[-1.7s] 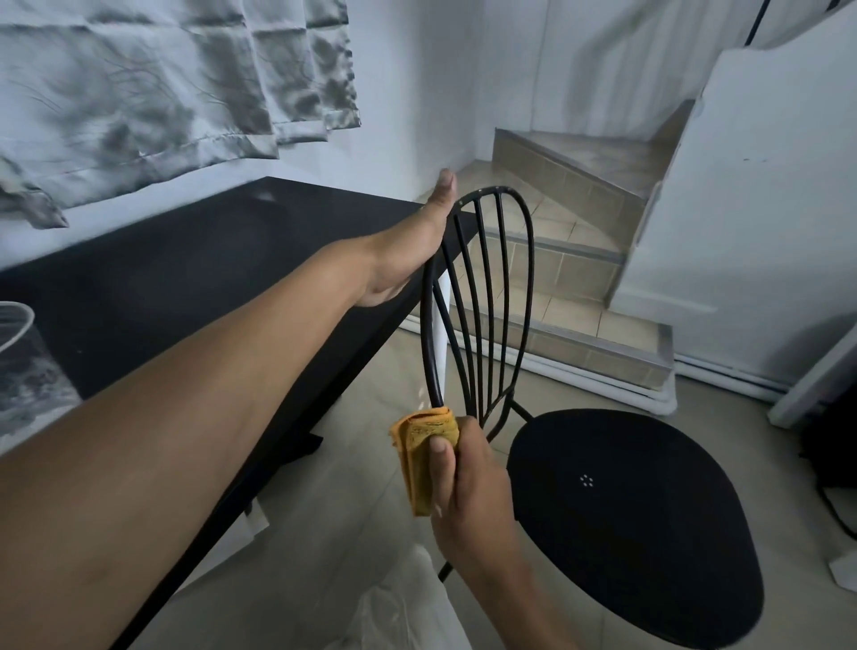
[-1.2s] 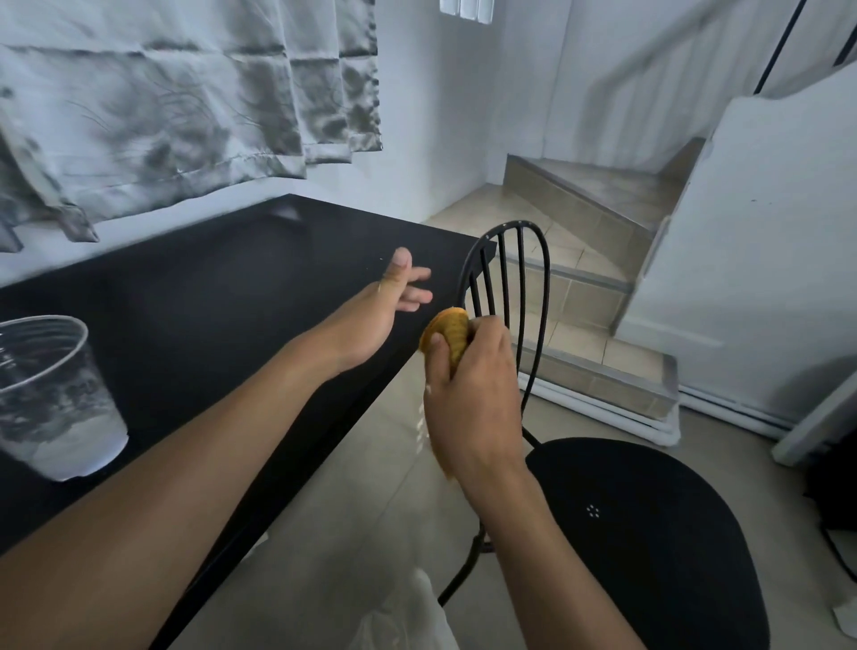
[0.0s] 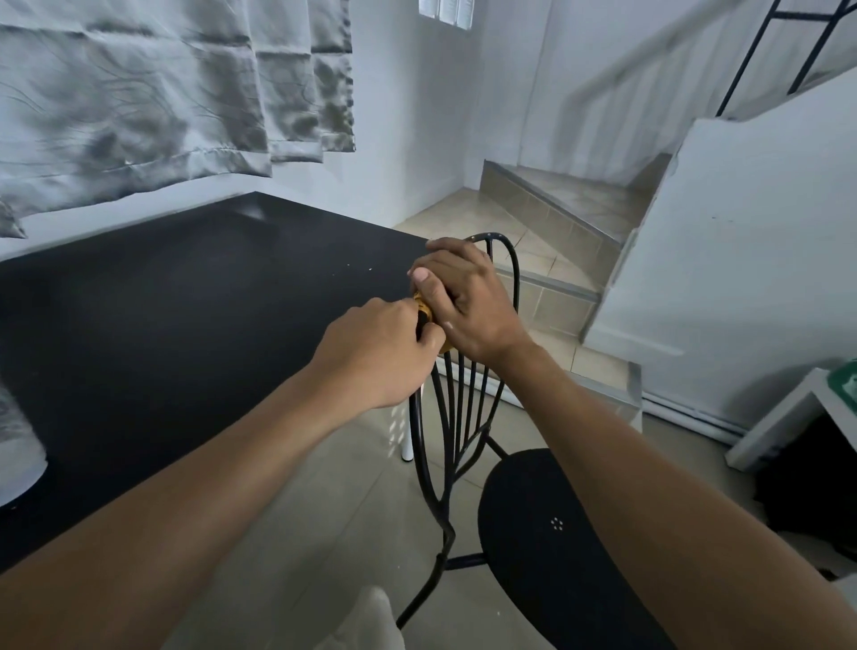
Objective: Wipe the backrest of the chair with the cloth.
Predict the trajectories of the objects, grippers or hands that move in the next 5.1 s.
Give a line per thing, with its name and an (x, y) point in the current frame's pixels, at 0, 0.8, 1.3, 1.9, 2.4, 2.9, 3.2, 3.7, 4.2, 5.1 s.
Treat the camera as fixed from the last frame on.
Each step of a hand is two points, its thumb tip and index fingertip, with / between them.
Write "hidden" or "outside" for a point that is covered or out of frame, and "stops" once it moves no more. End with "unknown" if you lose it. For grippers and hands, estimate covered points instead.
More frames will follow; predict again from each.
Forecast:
yellow cloth: (424, 310) (455, 301) (490, 267) (504, 275) (487, 360) (479, 401) (520, 315) (492, 287) (474, 294) (466, 430)
left hand: (433, 312)/(413, 335) (445, 273)/(427, 291) (427, 274)/(430, 286) (447, 271)/(449, 260) (444, 256)/(442, 263) stops
right hand: (426, 264)/(416, 289) (436, 226)/(445, 265) (482, 208)/(483, 246) (519, 228)/(502, 257) (507, 339)/(498, 356) (496, 386)/(488, 395) (549, 285)/(534, 292) (533, 253)/(509, 261) (485, 250)/(480, 254) (468, 430)/(474, 424)

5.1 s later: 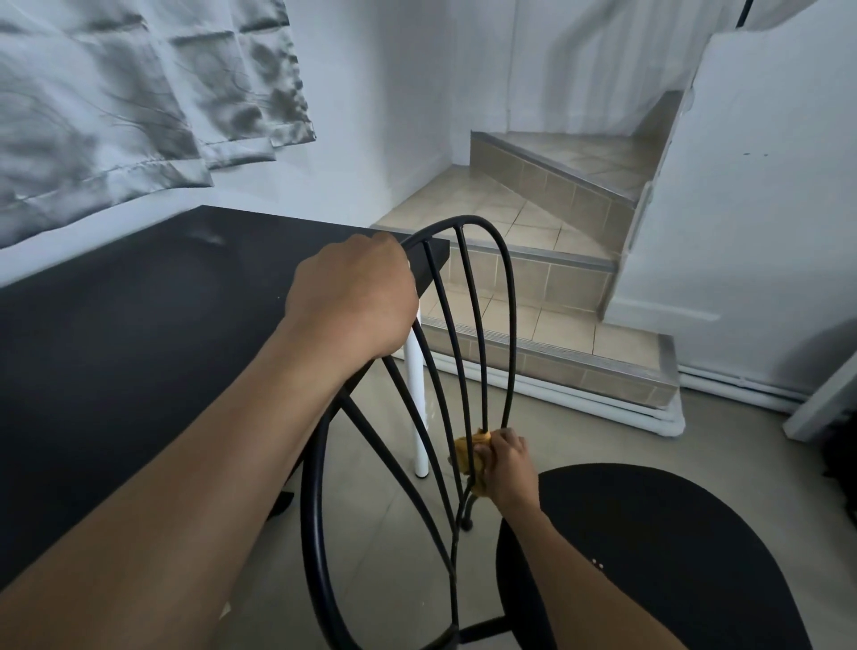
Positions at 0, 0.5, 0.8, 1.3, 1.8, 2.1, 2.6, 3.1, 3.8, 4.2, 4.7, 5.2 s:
yellow cloth: (473, 458) (511, 418) (497, 362) (433, 333) (459, 476) (463, 483) (505, 390) (414, 361) (419, 399) (451, 501) (469, 473) (364, 376)
left hand: (392, 268)/(383, 269) (392, 260)/(383, 266) (391, 266)/(385, 272) (393, 264)/(386, 261) (391, 262)/(386, 273) (390, 259)/(385, 272) (397, 247)/(384, 262) (373, 240)/(380, 258) (352, 322)/(354, 384) (355, 327)/(344, 391) (350, 326)/(345, 390) (332, 381)/(336, 458)
right hand: (475, 458)/(481, 448) (538, 403)/(528, 392) (529, 306)/(513, 299) (426, 266)/(422, 292) (463, 440)/(453, 452) (467, 470)/(461, 481) (530, 359)/(511, 352) (398, 301)/(385, 297) (417, 360)/(409, 373) (452, 498)/(444, 505) (488, 445)/(468, 451) (356, 334)/(357, 356)

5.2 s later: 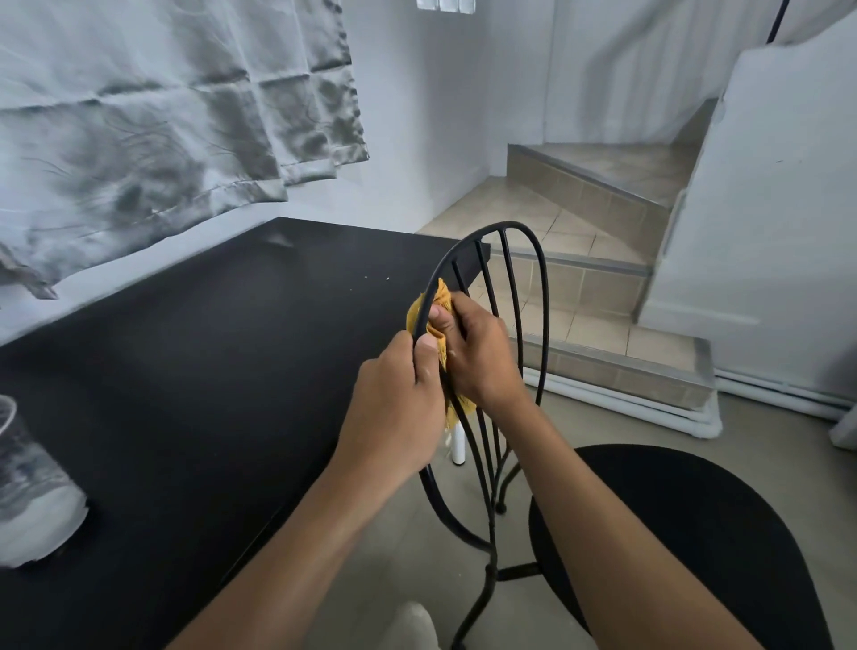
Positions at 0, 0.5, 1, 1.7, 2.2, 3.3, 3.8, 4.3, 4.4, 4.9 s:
yellow cloth: (434, 335) (467, 474) (506, 473) (431, 329) (460, 456) (509, 494) (438, 552) (497, 578) (499, 579) (534, 464)
left hand: (424, 325)/(427, 372) (427, 325)/(429, 376) (426, 326)/(422, 380) (417, 343)/(433, 379) (413, 356)/(435, 413) (411, 355)/(430, 409) (422, 355)/(434, 410) (413, 356)/(417, 407) (414, 356)/(418, 405) (444, 347)/(412, 314)
right hand: (430, 304)/(429, 322) (477, 451)/(473, 461) (532, 465)/(515, 458) (436, 336)/(414, 339) (458, 428)/(450, 439) (535, 487)/(495, 492) (448, 526)/(425, 496) (501, 566)/(487, 553) (497, 570)/(488, 557) (562, 441)/(558, 437)

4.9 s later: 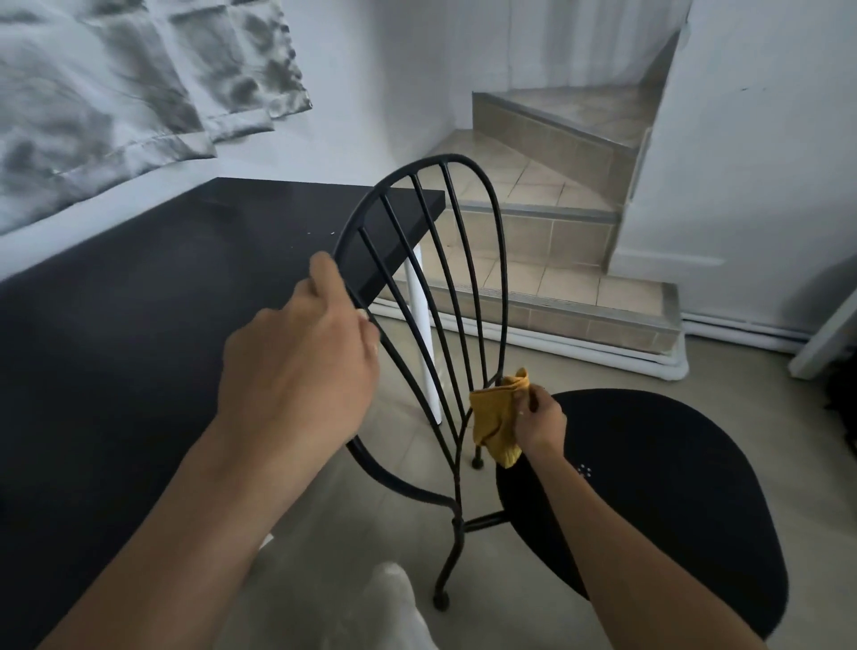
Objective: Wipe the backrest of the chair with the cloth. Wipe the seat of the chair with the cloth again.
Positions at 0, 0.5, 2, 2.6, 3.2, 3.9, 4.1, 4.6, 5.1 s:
yellow cloth: (498, 417) (496, 379) (501, 372) (460, 498) (612, 532) (530, 495) (523, 448) (711, 460) (656, 596)
left hand: (359, 289)/(322, 255) (356, 244)/(369, 198) (352, 251)/(362, 198) (345, 250)/(387, 224) (380, 287)/(343, 220) (447, 530)/(437, 512) (458, 514)/(445, 515) (462, 512)/(461, 528) (455, 504)/(460, 526)
right hand: (525, 391)/(522, 388) (494, 377)/(489, 377) (502, 366)/(498, 358) (471, 519)/(453, 510) (643, 494)/(631, 495) (501, 510)/(491, 471) (502, 451)/(498, 422) (690, 453)/(698, 429) (628, 612)/(629, 567)

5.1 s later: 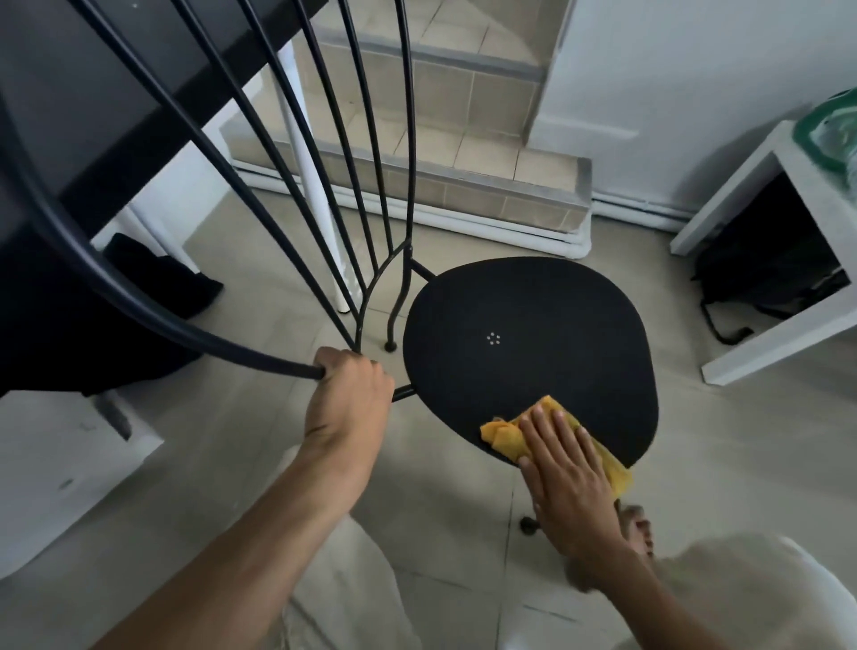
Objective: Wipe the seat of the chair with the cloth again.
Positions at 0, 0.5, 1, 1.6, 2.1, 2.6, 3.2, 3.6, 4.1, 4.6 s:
yellow cloth: (552, 441) (502, 310) (593, 415) (510, 300) (525, 426) (620, 378) (622, 415) (611, 436) (617, 423) (563, 458)
left hand: (349, 379)/(357, 402) (352, 378)/(352, 398) (471, 390)/(445, 336) (452, 402)/(399, 345) (456, 415)/(398, 340) (456, 414)/(398, 340) (454, 410)/(398, 342) (452, 410)/(398, 342) (452, 411)/(400, 342) (445, 415)/(405, 361)
right hand: (527, 458)/(530, 420) (476, 309)/(480, 281) (569, 423)/(575, 391) (484, 296)/(494, 271) (497, 445)/(492, 405) (591, 369)/(605, 344) (624, 431)/(636, 407) (601, 458)/(622, 437) (605, 437)/(633, 424) (525, 479)/(531, 433)

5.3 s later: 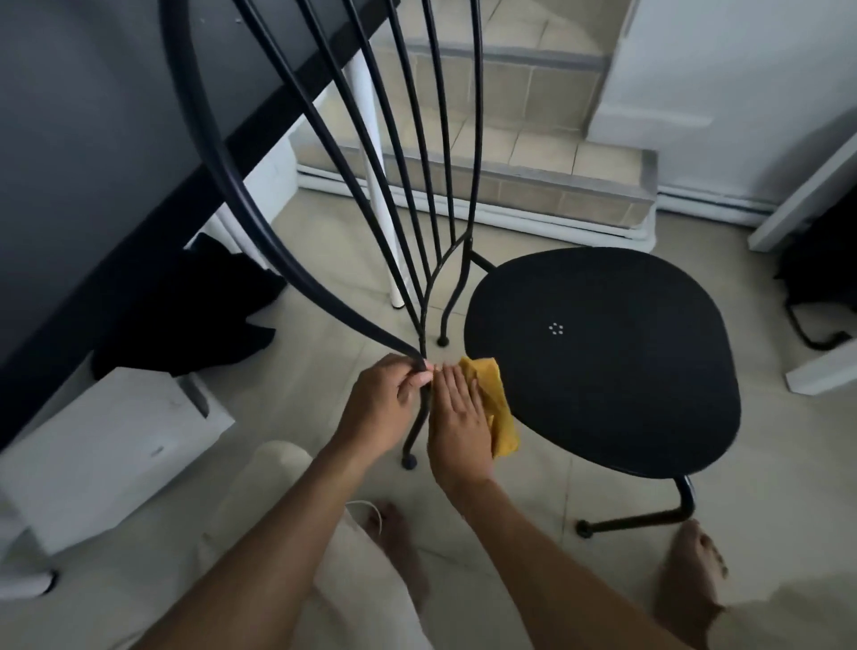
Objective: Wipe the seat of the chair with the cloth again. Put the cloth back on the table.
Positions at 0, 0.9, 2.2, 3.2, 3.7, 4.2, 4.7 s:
yellow cloth: (491, 405) (450, 383) (579, 393) (566, 314) (642, 167) outside outside
left hand: (422, 369)/(429, 367) (423, 369)/(432, 363) (550, 370)/(520, 354) (546, 244)/(532, 236) (603, 107)/(599, 124) outside unknown
right hand: (444, 411)/(435, 370) (442, 416)/(438, 365) (589, 342)/(579, 342) (627, 294)/(612, 304) (695, 137)/(663, 162) outside outside

